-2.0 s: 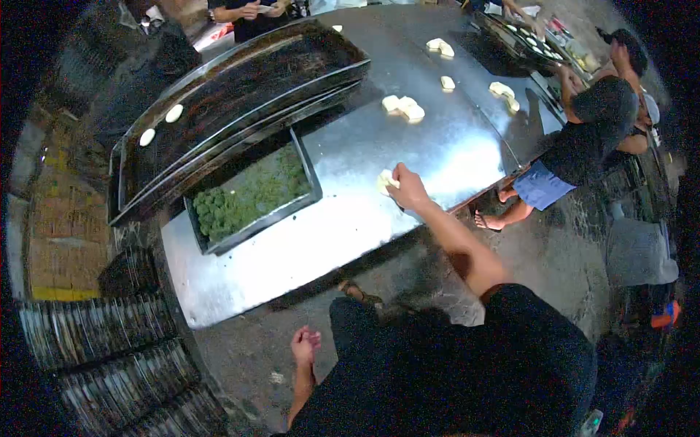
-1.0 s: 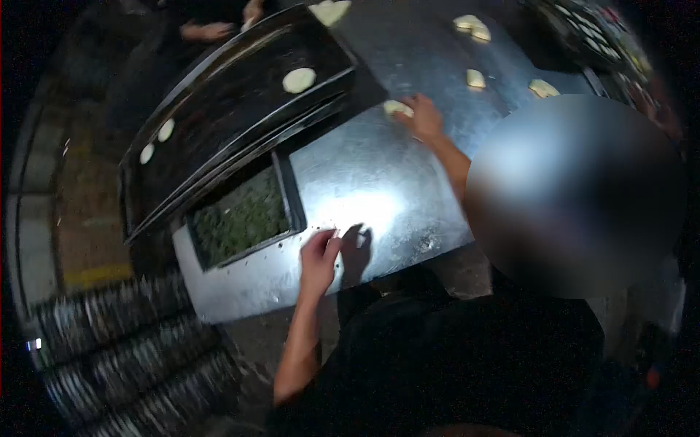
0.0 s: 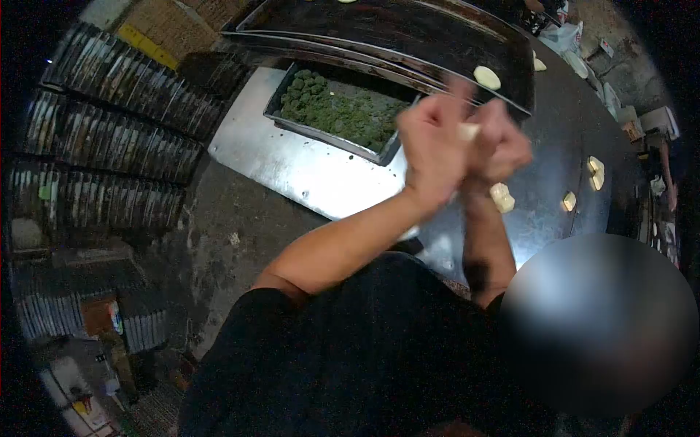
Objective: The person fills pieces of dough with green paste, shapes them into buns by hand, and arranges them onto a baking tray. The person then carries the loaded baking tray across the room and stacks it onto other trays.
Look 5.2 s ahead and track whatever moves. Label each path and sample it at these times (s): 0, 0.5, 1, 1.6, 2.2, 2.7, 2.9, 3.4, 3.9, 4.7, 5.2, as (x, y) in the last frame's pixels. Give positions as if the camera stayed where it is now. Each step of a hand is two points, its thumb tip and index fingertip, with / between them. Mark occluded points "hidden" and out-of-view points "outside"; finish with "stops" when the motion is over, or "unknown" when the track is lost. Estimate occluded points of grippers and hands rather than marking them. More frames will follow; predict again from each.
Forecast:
pale dough piece: (468, 132) (274, 135) (335, 91) (511, 136) hidden hidden hidden (485, 250) (447, 152) (425, 45) (425, 45)
pale dough piece: hidden hidden hidden (543, 206) (518, 204) (468, 192) (446, 189) (363, 178) (310, 169) (374, 97) (276, 160)
green paste ball: hidden (292, 79) (338, 96) hidden hidden hidden hidden hidden hidden hidden hidden
left hand: (452, 95)/(461, 130) (262, 125)/(272, 126) (330, 92)/(339, 87) (478, 125)/(489, 123) (501, 202)/(518, 194) (458, 192)/(466, 189) (438, 186)/(445, 180) (358, 176)/(363, 165) (311, 174)/(313, 164) (364, 45)/(380, 98) (268, 152)/(277, 152)
right hand: (491, 107)/(480, 131) (290, 83)/(294, 72) (342, 99)/(356, 81) (493, 171)/(501, 157) (487, 226)/(492, 223) (467, 227)/(473, 225) (469, 237)/(478, 235) (498, 207)/(523, 193) (453, 153)/(466, 138) (411, 92)/(417, 99) (295, 115)/(299, 105)

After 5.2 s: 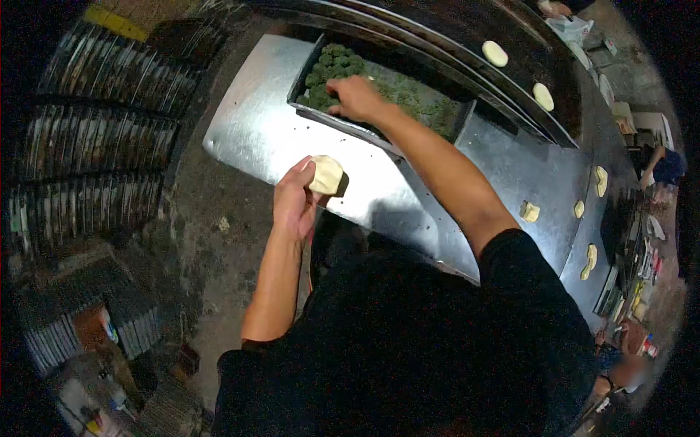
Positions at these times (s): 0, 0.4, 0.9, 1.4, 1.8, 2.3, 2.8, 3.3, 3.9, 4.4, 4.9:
pale dough piece: (324, 175) (386, 125) (563, 199) (532, 268) hidden hidden hidden (499, 264) (421, 12) stops
pale dough piece: (529, 212) (529, 212) (529, 212) (529, 212) (523, 204) (512, 191) (449, 184) (347, 172) (347, 184) (542, 194) (308, 162)
green paste ball: (331, 99) (390, 122) hidden hidden hidden hidden hidden hidden hidden hidden hidden
left hand: (308, 162)/(315, 157) (378, 118)/(381, 105) (556, 187)/(559, 173) (518, 248)/(517, 244) (526, 218)/(529, 219) (520, 198)/(520, 185) (461, 188)/(457, 172) (349, 177)/(346, 163) (352, 182)/(352, 171) (544, 118)/(529, 178) (294, 150)/(299, 145)
right hand: (332, 107)/(335, 94) (405, 130)/(411, 104) (556, 213)/(567, 213) (532, 267)/(540, 262) (521, 250)/(527, 249) (506, 241)/(511, 239) (507, 256)/(515, 249) (506, 258)/(515, 246) (460, 11)/(463, 13) (590, 202)/(553, 206) (314, 75)/(316, 64)

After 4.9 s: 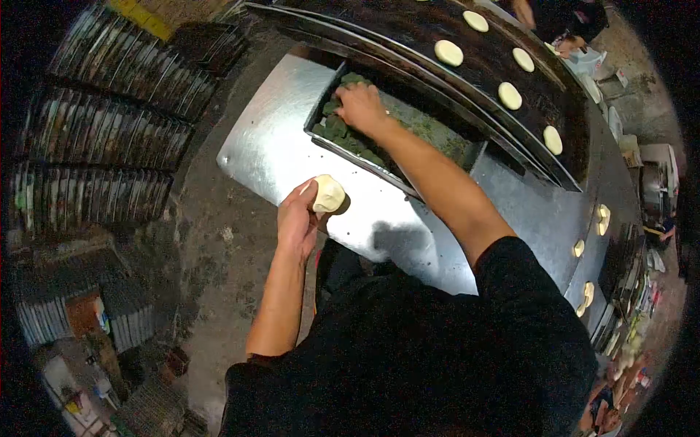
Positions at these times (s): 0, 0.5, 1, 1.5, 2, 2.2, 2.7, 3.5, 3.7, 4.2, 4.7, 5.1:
pale dough piece: (326, 193) (424, 156) (557, 227) (584, 257) (476, 247) (468, 250) (465, 255) (394, 25) stops
pale dough piece: hidden hidden hidden hidden hidden hidden hidden hidden hidden hidden (518, 255) (583, 287)
clump of dough pieces: hidden (569, 300) (569, 300) (569, 300) (569, 300) (569, 300) (569, 300) (569, 300) (569, 300) (581, 288) (542, 261) (533, 256)
left hand: (314, 182)/(319, 177) (422, 154)/(428, 143) (573, 244)/(573, 233) (593, 276)/(588, 277) (491, 260)/(492, 244) (482, 267)/(475, 245) (367, 236)/(369, 236) (335, 222)/(335, 217) (352, 235)/(350, 234) (508, 277)/(502, 274) (513, 255)/(514, 246) (581, 279)/(574, 279)
right hand: (339, 106)/(342, 96) (450, 176)/(463, 150) (565, 274)/(576, 273) (584, 317)/(592, 321) (532, 308)/(535, 301) (558, 295)/(570, 281) (481, 248)/(488, 233) (481, 113)/(494, 100) (549, 259)/(563, 256) (577, 283)/(582, 283) (523, 267)/(537, 252) (605, 277)/(590, 277)

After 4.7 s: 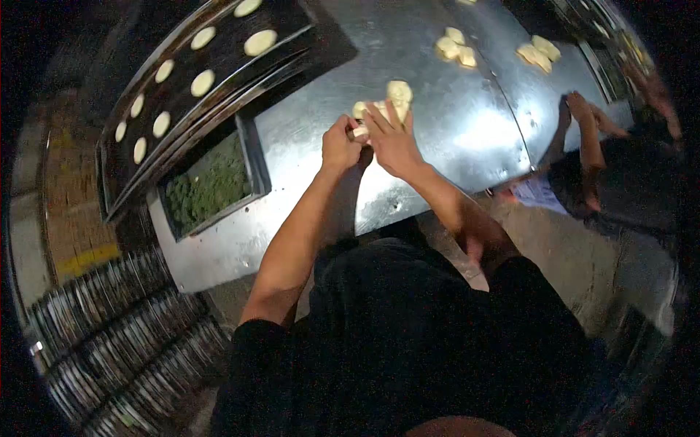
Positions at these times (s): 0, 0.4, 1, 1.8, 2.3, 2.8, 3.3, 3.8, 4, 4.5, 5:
pale dough piece: (361, 131) (284, 122) (215, 263) (196, 189) (220, 144) hidden hidden hidden hidden (345, 193) (116, 182)
pale dough piece: hidden hidden (366, 109) (366, 109) (366, 109) (342, 107) (319, 106) (251, 197) (231, 233) hidden hidden
left hand: (361, 136)/(352, 130) (229, 151)/(255, 146) (197, 267)/(202, 260) (175, 201)/(173, 186) (207, 160)/(206, 136) (356, 116)/(365, 98) (317, 110)/(319, 101) (248, 203)/(243, 183) (231, 240)/(223, 228) (231, 246)/(218, 232) (226, 247)/(210, 238)
right hand: (378, 133)/(371, 107) (255, 88)/(271, 108) (179, 225)/(171, 229) (190, 210)/(182, 198) (251, 187)/(228, 180) (318, 181)/(314, 166) (330, 170)/(326, 161) (335, 176)/(336, 171) (317, 194)/(312, 162) (325, 194)/(313, 175) (105, 185)/(107, 174)

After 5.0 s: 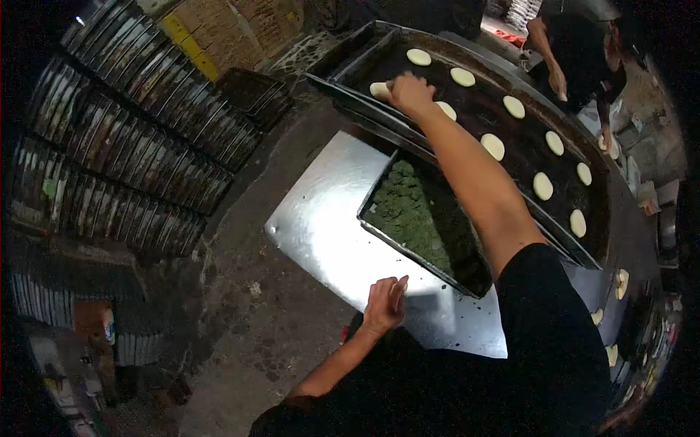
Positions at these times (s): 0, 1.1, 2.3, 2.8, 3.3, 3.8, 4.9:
pale dough piece: hidden (410, 291) (568, 304) (500, 363) hidden hidden (524, 141)
pale dough piece: (537, 337) (537, 337) (537, 337) (537, 337) (510, 333) (471, 324) (419, 313)
left hand: (401, 298)/(405, 279) (405, 279)/(411, 283) (579, 329)/(584, 309) (527, 338)/(520, 332) (538, 326)/(539, 322) (468, 328)/(484, 315) (420, 318)/(422, 306)
right hand: (381, 76)/(389, 72) (438, 305)/(435, 296) (572, 348)/(582, 347) (499, 363)/(513, 352) (492, 338)/(503, 331) (496, 362)/(510, 350) (546, 144)/(544, 152)

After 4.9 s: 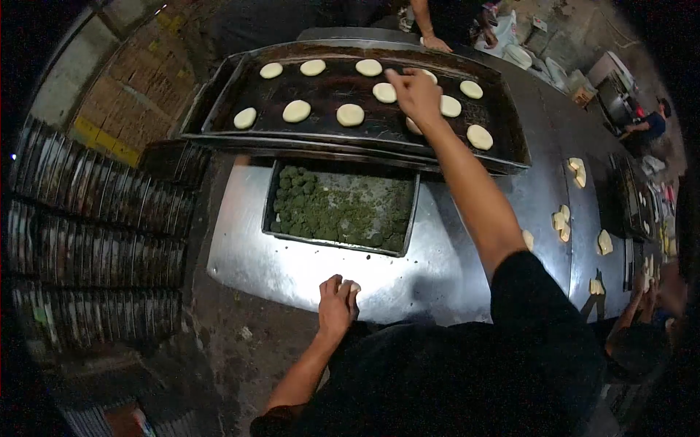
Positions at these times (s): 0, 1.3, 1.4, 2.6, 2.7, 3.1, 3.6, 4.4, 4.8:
pale dough piece: (353, 288) (299, 234) (305, 224) (505, 229) (520, 228) (455, 273) (394, 192) (266, 60) (282, 89)
left hand: (354, 293)/(351, 281) (287, 235)/(295, 225) (297, 225)/(307, 216) (503, 233)/(507, 237) (516, 239)/(513, 253) (459, 269)/(454, 270) (395, 265)/(406, 278) (263, 258)/(265, 260) (266, 259)/(267, 260)
right hand: (391, 84)/(400, 92) (300, 226)/(294, 208) (312, 234)/(306, 215) (519, 264)/(534, 260) (525, 259)/(535, 256) (517, 288)/(517, 284) (442, 255)/(452, 227) (268, 76)/(263, 63) (289, 123)/(287, 105)

